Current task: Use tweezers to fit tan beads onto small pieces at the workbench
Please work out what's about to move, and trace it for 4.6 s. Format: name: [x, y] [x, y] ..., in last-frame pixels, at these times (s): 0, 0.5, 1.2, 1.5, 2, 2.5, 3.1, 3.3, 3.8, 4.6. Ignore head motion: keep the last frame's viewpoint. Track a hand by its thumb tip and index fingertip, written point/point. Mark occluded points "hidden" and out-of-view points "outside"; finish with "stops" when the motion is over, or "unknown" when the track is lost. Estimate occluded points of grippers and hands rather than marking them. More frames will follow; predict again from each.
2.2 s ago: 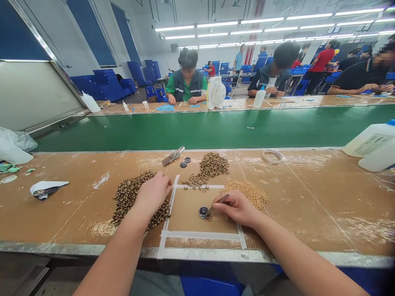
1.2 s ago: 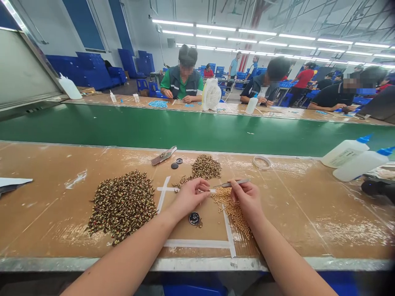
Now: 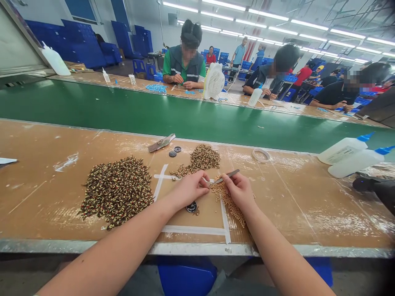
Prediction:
left hand: [208, 191]/[209, 183] [209, 190]/[208, 183] [207, 187]/[209, 182] [204, 183]/[206, 182] [201, 179]/[203, 176] [205, 177]/[206, 175] [208, 176]/[208, 177] [210, 175]/[209, 184] stops
right hand: [223, 175]/[222, 178] [224, 176]/[222, 179] [229, 172]/[227, 173] [228, 173]/[226, 173] [227, 174]/[225, 175] stops

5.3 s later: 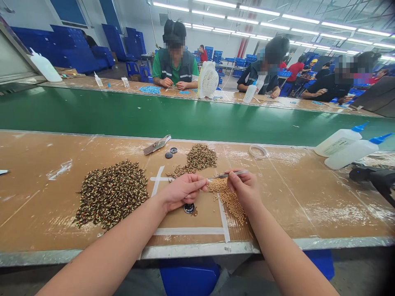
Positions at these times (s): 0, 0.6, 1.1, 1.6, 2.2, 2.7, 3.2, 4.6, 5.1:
metal tweezers: [227, 174] [225, 178] [225, 179] [224, 178] [208, 196] [206, 199] [205, 197] [228, 173] [225, 176]
small brown and gold piece: hidden hidden hidden hidden hidden [150, 213] [194, 173] [207, 179] [206, 182]
left hand: [208, 181]/[206, 187] [210, 189]/[208, 194] [208, 188]/[208, 192] [208, 188]/[207, 191] [154, 196]/[153, 198] [146, 214]/[147, 216] [194, 178]/[191, 177] [207, 182]/[209, 181] [206, 186]/[209, 185]
right hand: [229, 173]/[225, 174] [227, 176]/[222, 178] [226, 176]/[222, 179] [225, 176]/[221, 179] [209, 194]/[207, 200] [204, 198]/[204, 203] [203, 199]/[200, 202] [231, 170]/[227, 171] [225, 175]/[221, 176]

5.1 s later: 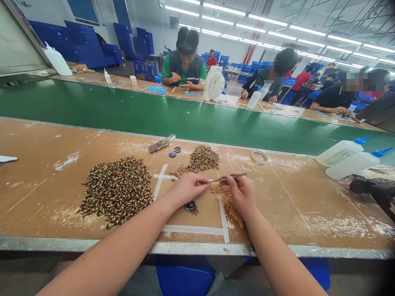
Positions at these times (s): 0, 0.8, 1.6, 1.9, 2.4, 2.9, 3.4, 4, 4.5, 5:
small brown and gold piece: hidden hidden hidden hidden hidden [198, 176] [208, 177] stops
left hand: [208, 186]/[211, 185] [211, 189]/[214, 188] [212, 188]/[213, 183] [212, 188]/[212, 184] [209, 186]/[209, 185] [197, 178]/[199, 175] [209, 174]/[208, 182] stops
right hand: [228, 177]/[224, 178] [225, 177]/[222, 178] [227, 177]/[223, 178] [225, 177]/[222, 179] [232, 171]/[229, 171] [225, 175]/[222, 176] [228, 176]/[224, 176] [226, 183]/[221, 178] [225, 184]/[219, 179] [226, 179]/[223, 178]

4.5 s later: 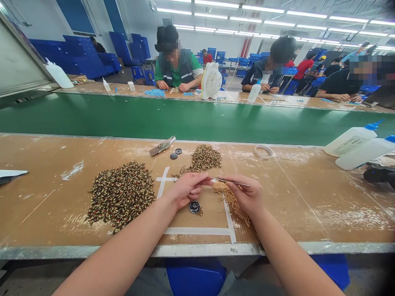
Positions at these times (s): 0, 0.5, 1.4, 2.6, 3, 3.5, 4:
metal tweezers: [231, 181] [231, 178] [212, 197] [211, 200] [218, 191] [229, 174] [227, 174]
small brown and gold piece: hidden hidden hidden [171, 191] [192, 176] [206, 181] [205, 178]
left hand: [209, 174]/[211, 180] [210, 174]/[213, 181] [154, 205]/[153, 207] [170, 189]/[170, 191] [192, 179]/[190, 180] [207, 183]/[206, 181] [205, 180]/[203, 178]
right hand: [228, 183]/[221, 178] [229, 178]/[225, 177] [210, 198]/[207, 203] [208, 204]/[204, 207] [218, 191]/[214, 191] [231, 172]/[226, 172] [231, 172]/[227, 172]

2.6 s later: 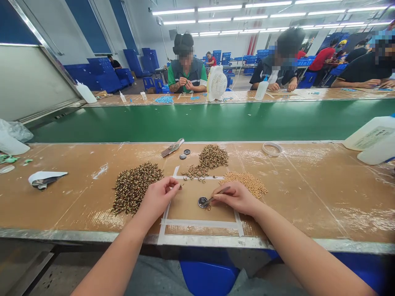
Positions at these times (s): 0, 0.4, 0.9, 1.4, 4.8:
metal tweezers: [218, 194] [225, 186] [235, 171] [233, 170] [234, 167]
small brown and gold piece: [181, 187] [199, 173] [214, 177] [212, 175] hidden
left hand: [180, 185]/[180, 187] [200, 175]/[198, 176] [214, 179]/[213, 178] [212, 176]/[210, 176] unknown
right hand: [215, 198]/[212, 201] [224, 186]/[220, 187] [236, 169]/[232, 168] [236, 169]/[233, 169] [236, 165]/[230, 168]

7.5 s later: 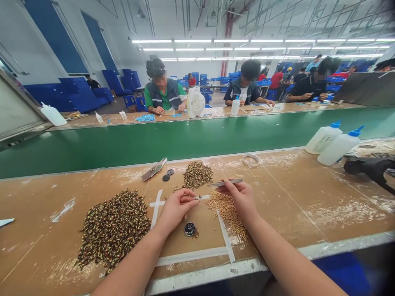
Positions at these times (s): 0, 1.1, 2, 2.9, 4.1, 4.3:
metal tweezers: [225, 183] [238, 178] [249, 174] [278, 169] [273, 168] [274, 171]
smaller pile of brown and gold pieces: [197, 175] [198, 176] [201, 173] [207, 170] [222, 169] [222, 169]
left hand: [199, 200]/[195, 198] [195, 201]/[186, 177] [202, 185]/[198, 164] [207, 180]/[209, 163] [219, 150]/[223, 151] [198, 169]/[200, 160]
right hand: [225, 181]/[222, 181] [237, 173]/[230, 175] [251, 170]/[243, 170] [276, 166]/[270, 171] [274, 166]/[270, 172] [277, 165]/[271, 172]

